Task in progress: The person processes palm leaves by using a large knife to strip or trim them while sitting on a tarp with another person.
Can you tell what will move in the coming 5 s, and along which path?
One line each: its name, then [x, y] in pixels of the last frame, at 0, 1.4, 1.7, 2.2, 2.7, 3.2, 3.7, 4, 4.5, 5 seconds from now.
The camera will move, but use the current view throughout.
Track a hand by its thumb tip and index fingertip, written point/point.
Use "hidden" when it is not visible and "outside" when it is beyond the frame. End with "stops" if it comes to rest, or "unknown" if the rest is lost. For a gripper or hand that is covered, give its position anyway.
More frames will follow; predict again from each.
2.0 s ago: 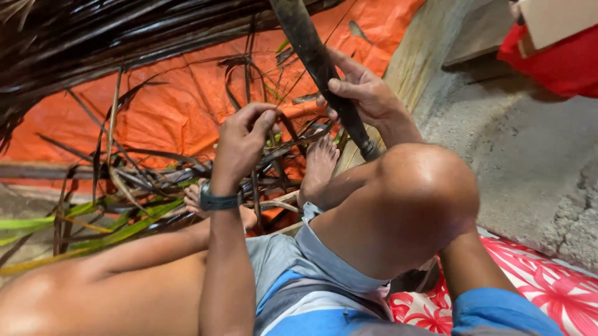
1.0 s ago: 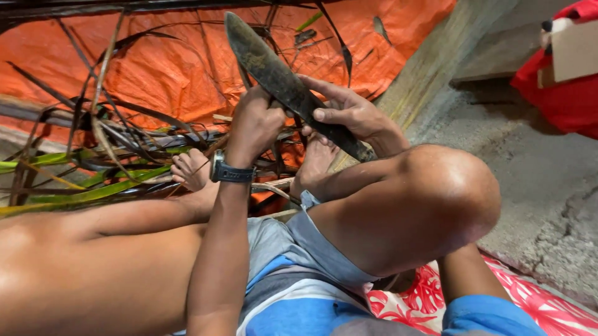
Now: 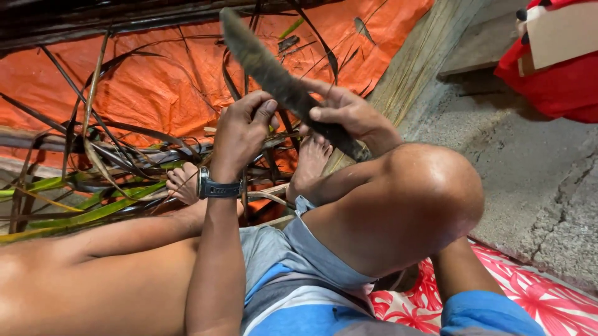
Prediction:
large machete knife: [292, 91] [361, 59] [287, 97] [375, 49] [331, 65] [309, 73] [389, 51] [343, 54] [354, 47] [418, 42]
thin palm leaf midrib: [282, 99] [297, 96] [280, 108] [288, 100] [304, 90] [297, 84] [293, 86] [296, 84] [294, 88] [294, 94]
left hand: [275, 102]/[280, 111] [271, 105]/[283, 116] [273, 103]/[276, 123] [258, 108]/[268, 114] [287, 92]/[290, 92] [289, 85]/[295, 84] [269, 92]/[273, 85] [274, 90]/[279, 87] [268, 95]/[273, 89] [255, 96]/[264, 97]
right hand: [312, 118]/[294, 78] [363, 67]/[358, 17] [311, 118]/[289, 83] [377, 56]/[375, 6] [342, 89]/[329, 44] [329, 100]/[316, 61] [391, 50]/outside [357, 89]/[343, 33] [369, 77]/[357, 23] [419, 48]/outside

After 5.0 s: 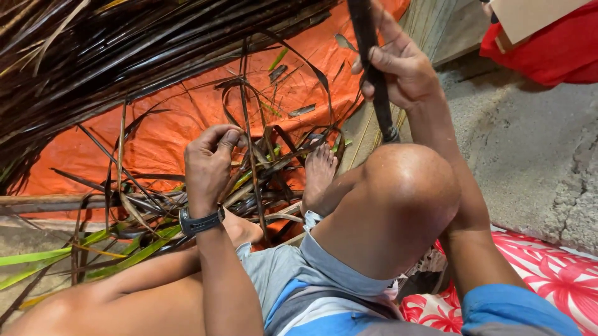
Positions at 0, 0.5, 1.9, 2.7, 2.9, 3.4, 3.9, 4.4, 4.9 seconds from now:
large machete knife: [370, 51] [341, 58] [378, 55] [322, 71] [379, 51] [280, 117] [346, 44] [287, 96] [273, 105]
thin palm leaf midrib: [266, 123] [267, 124] [264, 125] [255, 124] [241, 123] [254, 116] [252, 120] [206, 120] [193, 127]
left hand: [234, 132]/[243, 132] [235, 136]/[243, 133] [235, 138]/[243, 138] [233, 135]/[240, 135] [223, 130]/[227, 129] [244, 119]/[248, 117] [243, 131]/[244, 128] [191, 121]/[192, 115] [195, 127]/[197, 120]
right hand: [370, 57]/[368, 5] [348, 76]/[334, 22] [377, 51]/[370, 8] [329, 84]/[315, 36] [373, 36]/outside [296, 132]/[268, 97] [348, 52]/[335, 16] [302, 113]/[286, 101] [283, 118]/[267, 92]

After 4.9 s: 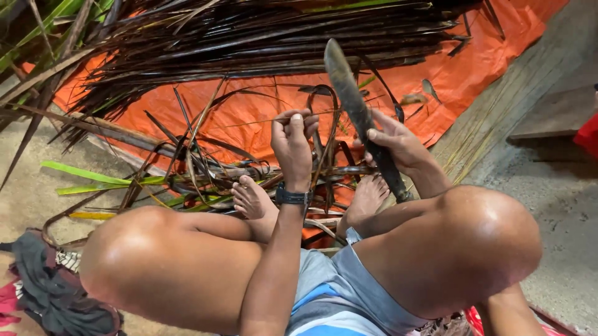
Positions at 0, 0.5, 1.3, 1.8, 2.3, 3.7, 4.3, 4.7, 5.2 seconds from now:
large machete knife: [363, 121] [384, 111] [355, 132] [391, 115] [368, 125] [399, 114] [363, 129] [399, 114] [367, 124]
thin palm leaf midrib: [294, 116] [333, 139] [341, 141] [348, 135] [347, 136] [346, 137] [348, 138] [340, 137] [343, 139]
left hand: [296, 116]/[299, 112] [323, 127]/[331, 136] [339, 135]/[346, 140] [341, 139]/[344, 143] [338, 141]/[345, 144] [334, 141]/[342, 144] [339, 142]/[348, 145] [327, 141]/[333, 147] [336, 142]/[344, 144]
right hand: [368, 136]/[360, 109] [385, 119]/[383, 103] [361, 145]/[357, 119] [392, 123]/[391, 97] [374, 136]/[374, 107] [399, 117]/[401, 95] [370, 145]/[366, 118] [398, 118]/[402, 88] [372, 136]/[369, 108]

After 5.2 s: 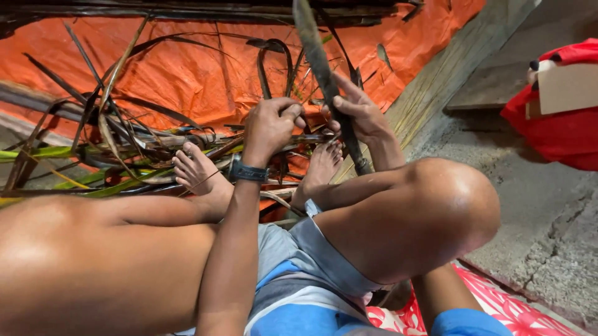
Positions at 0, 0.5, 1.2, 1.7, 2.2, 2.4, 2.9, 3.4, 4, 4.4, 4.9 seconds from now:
large machete knife: [329, 89] [328, 95] [327, 93] [337, 92] [340, 89] [315, 105] [326, 105] [320, 110] [307, 113] [321, 113] [323, 123]
thin palm leaf midrib: [304, 105] [298, 106] [300, 107] [296, 107] [289, 110] [291, 109] [271, 94] [272, 100] [271, 101] [307, 118] [315, 123]
left hand: [298, 108]/[307, 111] [291, 108]/[300, 113] [292, 111]/[301, 116] [289, 106]/[296, 113] [278, 109]/[284, 113] [283, 113]/[288, 117] [266, 89]/[267, 93] [275, 88]/[273, 88] [299, 115]/[295, 105] [309, 122]/[314, 118] [315, 130]/[311, 126]
right hand: [334, 103]/[331, 71] [331, 106]/[328, 71] [331, 105]/[328, 75] [338, 101]/[336, 73] [341, 94]/[341, 72] [319, 114]/[316, 89] [325, 103]/[327, 86] [317, 105]/[322, 89] [309, 105]/[312, 91] [321, 107]/[324, 89] [322, 109]/[318, 113]

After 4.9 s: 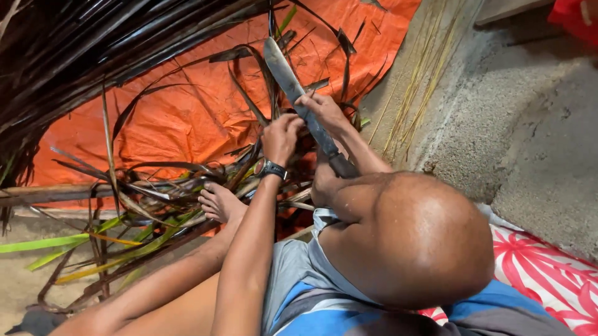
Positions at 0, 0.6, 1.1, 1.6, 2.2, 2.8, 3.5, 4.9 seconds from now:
large machete knife: [306, 110] [313, 120] [304, 134] [310, 125] [310, 125] [296, 112] [286, 107] [313, 85]
thin palm leaf midrib: [299, 112] [324, 101] [326, 87] [402, 88] hidden hidden hidden hidden
bunch of dark curled leaf scraps: [263, 112] [289, 133] [288, 176] [295, 161] [280, 179] [267, 186] [253, 164] [275, 199]
left hand: [302, 119]/[299, 115] [285, 150]/[283, 148] [288, 218]/[287, 207] [291, 163]/[288, 161] [281, 203]/[274, 209] [264, 178]/[265, 178] [312, 158]/[311, 153] [283, 181]/[274, 173]
right hand: [299, 96]/[297, 101] [316, 101]/[307, 101] [312, 109]/[302, 109] [401, 91]/[390, 87] [376, 94]/[380, 85] [309, 105]/[301, 89] [295, 127]/[292, 100] [276, 166]/[262, 155]

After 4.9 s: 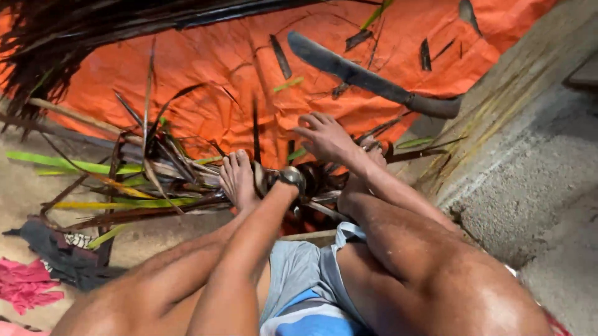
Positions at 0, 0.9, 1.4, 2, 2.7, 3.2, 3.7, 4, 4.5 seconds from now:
large machete knife: [374, 82] [374, 82] [374, 82] [374, 82] [374, 82] [374, 82] [374, 82] [374, 82] [366, 72]
bunch of dark curled leaf scraps: [290, 177] [278, 166] [298, 149] stops
left hand: [302, 162]/[295, 151] [260, 169]/[252, 150] outside/[318, 10] outside outside outside outside [342, 38]/[345, 52] [298, 49]/[299, 53]
right hand: [304, 145]/[294, 130] [318, 114]/[312, 106] [331, 120]/[322, 114] [357, 101]/[348, 92] outside unknown

